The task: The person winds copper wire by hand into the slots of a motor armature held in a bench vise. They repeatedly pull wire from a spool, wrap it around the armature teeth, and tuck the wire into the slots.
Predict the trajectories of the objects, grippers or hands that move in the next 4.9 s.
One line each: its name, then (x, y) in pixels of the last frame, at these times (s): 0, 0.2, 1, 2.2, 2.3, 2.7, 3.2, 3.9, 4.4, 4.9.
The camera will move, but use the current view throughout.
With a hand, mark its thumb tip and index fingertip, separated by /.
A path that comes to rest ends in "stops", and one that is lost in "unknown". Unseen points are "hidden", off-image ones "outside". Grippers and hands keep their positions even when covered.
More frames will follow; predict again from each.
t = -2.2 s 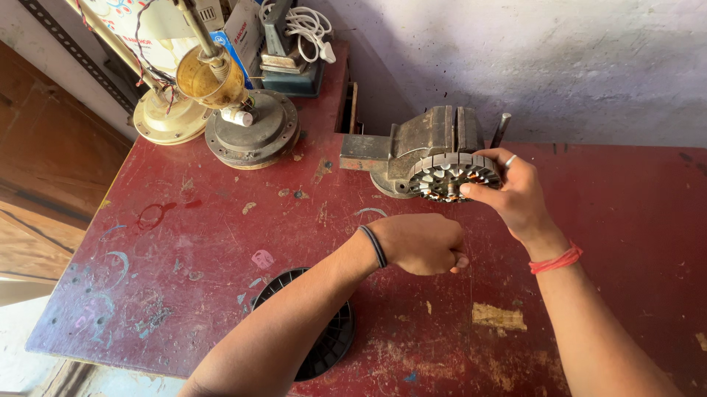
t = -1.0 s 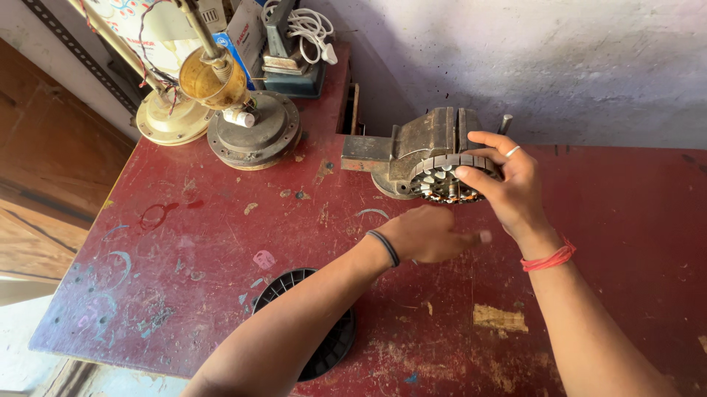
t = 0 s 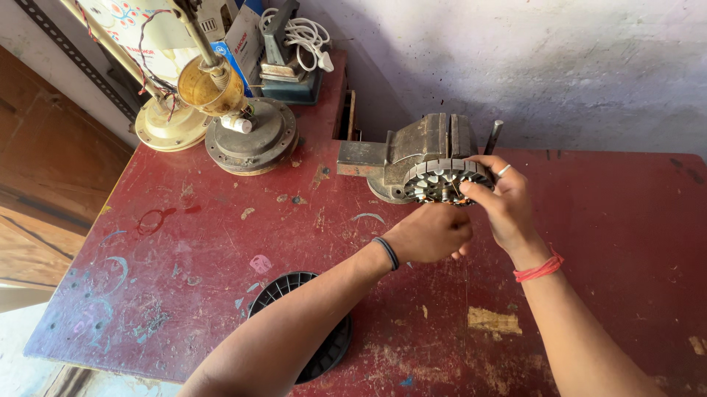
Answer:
thin copper wire strand: (460, 210) (464, 215) (464, 200) (448, 196) (449, 196) (449, 189) (453, 196) (450, 206) (453, 210) (450, 221)
left hand: (471, 228)/(464, 248) (487, 256)/(468, 277) (498, 269)/(490, 295) (441, 186)/(439, 213) (442, 189)/(439, 217) (447, 177)/(447, 211) (454, 186)/(446, 220) (451, 199)/(436, 230) (454, 207)/(438, 238) (455, 227)/(434, 254)
right hand: (462, 186)/(465, 162) (467, 188)/(475, 157) (467, 196)/(466, 187) (462, 185)/(469, 153) (462, 185)/(467, 152) (462, 184)/(465, 152) (462, 186)/(466, 152) (456, 186)/(458, 151) (455, 187)/(451, 152) (456, 191)/(453, 161)

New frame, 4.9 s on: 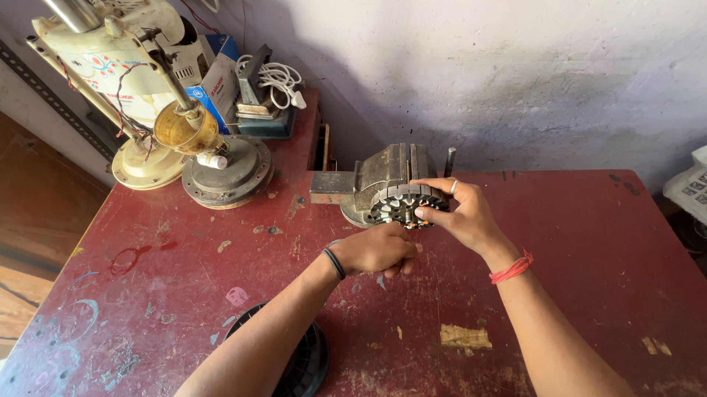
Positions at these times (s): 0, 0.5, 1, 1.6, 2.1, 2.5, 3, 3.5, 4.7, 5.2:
thin copper wire strand: (415, 240) (425, 228) (412, 237) (410, 226) (405, 255) (402, 282) (410, 290) (419, 281) (386, 268) (392, 242)
left hand: (420, 246)/(403, 272) (406, 257)/(398, 279) (422, 277)/(412, 286) (406, 219)/(405, 180) (420, 210)/(410, 187) (417, 210)/(411, 193) (420, 216)/(416, 199) (422, 209)/(418, 189) (372, 175)/(367, 158) (324, 389)/(299, 271)
right hand: (419, 212)/(415, 185) (444, 209)/(449, 195) (410, 222)/(410, 216) (414, 228)/(413, 231) (406, 287)/(403, 290) (406, 335)/(405, 342) (413, 342)/(415, 351) (423, 330)/(426, 339) (398, 317)/(403, 336) (407, 342)/(404, 332)

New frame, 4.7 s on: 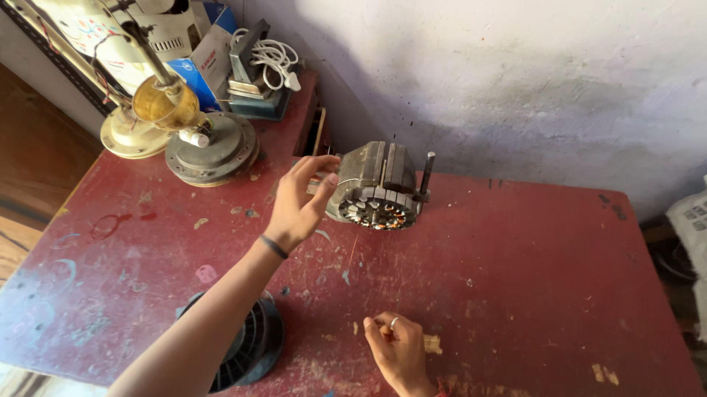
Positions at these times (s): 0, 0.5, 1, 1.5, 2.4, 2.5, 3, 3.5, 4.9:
black spool of copper wire: (234, 337) (234, 337) (283, 304) (288, 341) (227, 321) (215, 302) (254, 357) stops
thin copper wire strand: (362, 270) (367, 246) (342, 289) (371, 253) (528, 297) (538, 294) (530, 355) (393, 251) (397, 235)
left hand: (338, 183)/(337, 163) (282, 396)/(266, 276) (283, 316)/(247, 249) (190, 311)/(280, 259) (185, 326)/(193, 261) (200, 300)/(169, 257) (286, 354)/(233, 293) (346, 244)/(330, 230) (405, 259)/(404, 275)
right hand: (369, 321)/(374, 340) (372, 350)/(372, 338) (313, 356)/(318, 348) (323, 349)/(346, 284) (613, 285)/(624, 320) (613, 280)/(629, 322) (514, 325)/(537, 333) (398, 245)/(413, 224) (394, 229)/(389, 216)

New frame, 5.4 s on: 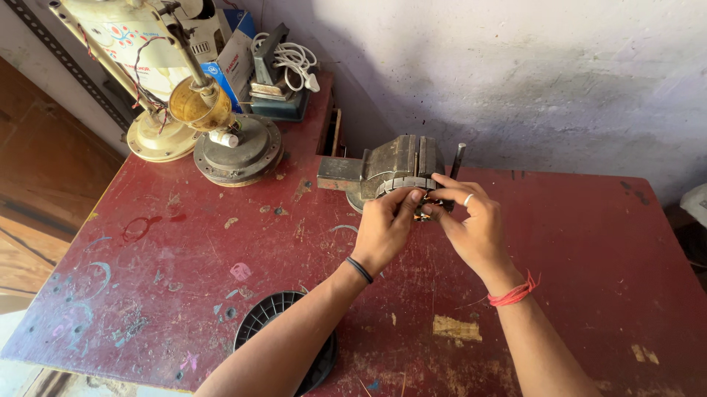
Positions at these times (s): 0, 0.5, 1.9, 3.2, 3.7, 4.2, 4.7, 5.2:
thin copper wire strand: (423, 202) (424, 201) (419, 205) (432, 228) (439, 234) (437, 242) (431, 250) (421, 204)
left hand: (419, 192)/(423, 195) (420, 192)/(419, 200) (417, 198)/(415, 217) (432, 228)/(428, 239) (442, 237)/(434, 248) (450, 271)/(444, 285) (447, 308)/(447, 322) (417, 199)/(428, 217)
right hand: (429, 208)/(434, 194) (431, 205)/(428, 179) (428, 201)/(421, 177) (424, 207)/(421, 184) (424, 205)/(427, 185) (427, 207)/(433, 186) (421, 216)/(422, 205) (434, 205)/(436, 197)

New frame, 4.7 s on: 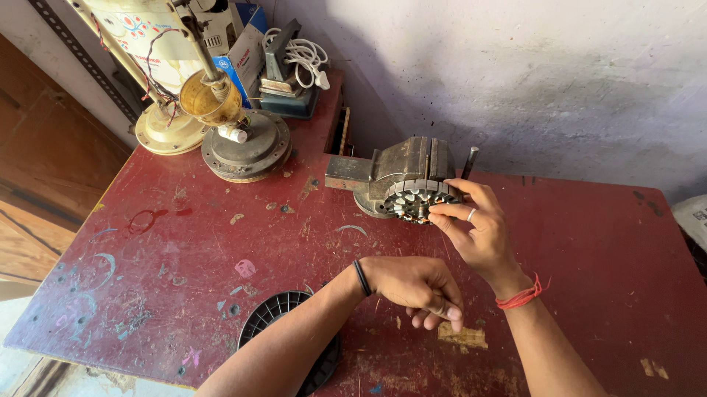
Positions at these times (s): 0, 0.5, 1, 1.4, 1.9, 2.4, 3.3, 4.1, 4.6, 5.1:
thin copper wire strand: (442, 254) (433, 206) (434, 206) (440, 202) (438, 191) (433, 194) (436, 224) (440, 264) (460, 238) (433, 231)
left hand: (457, 313)/(457, 327) (429, 201)/(440, 219) (429, 201)/(430, 207) (428, 202)/(428, 209) (423, 198)/(427, 217) (425, 208)/(422, 232) (433, 233)/(420, 252) (436, 255)/(417, 270) (455, 277)/(438, 295) (450, 310)/(441, 312)
right hand: (433, 219)/(434, 207) (445, 208)/(448, 199) (444, 211)/(444, 200) (453, 200)/(455, 191) (452, 181)/(453, 174) (450, 174)/(441, 169) (451, 163)/(431, 182) (441, 207)/(443, 186) (467, 207)/(470, 201) (437, 236)/(431, 233)

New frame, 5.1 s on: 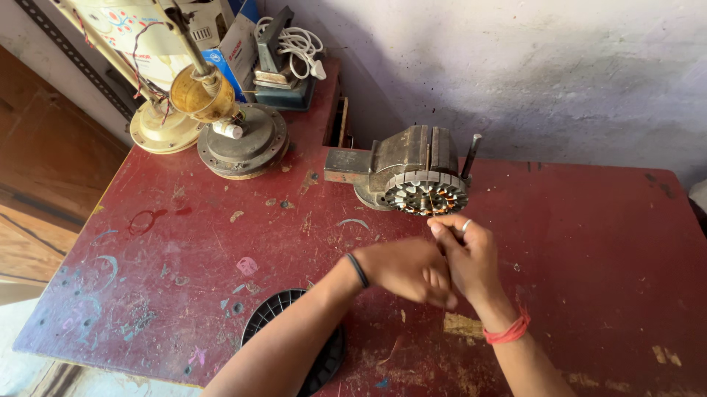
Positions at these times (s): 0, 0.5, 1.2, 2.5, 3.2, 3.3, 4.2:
thin copper wire strand: (432, 223) (413, 272) (399, 265) (428, 261) (441, 260) (441, 238) (440, 194)
left hand: (450, 303)/(441, 304) (427, 199)/(420, 150) (428, 195)/(428, 170) (437, 230)/(437, 240) (437, 282)/(448, 290) (438, 261)/(447, 273) (432, 193)/(439, 197)
right hand: (437, 228)/(430, 225) (406, 345)/(401, 340) (421, 289)/(420, 283) (423, 334)/(421, 319) (436, 216)/(432, 205) (437, 219)/(434, 206) (448, 195)/(451, 179)

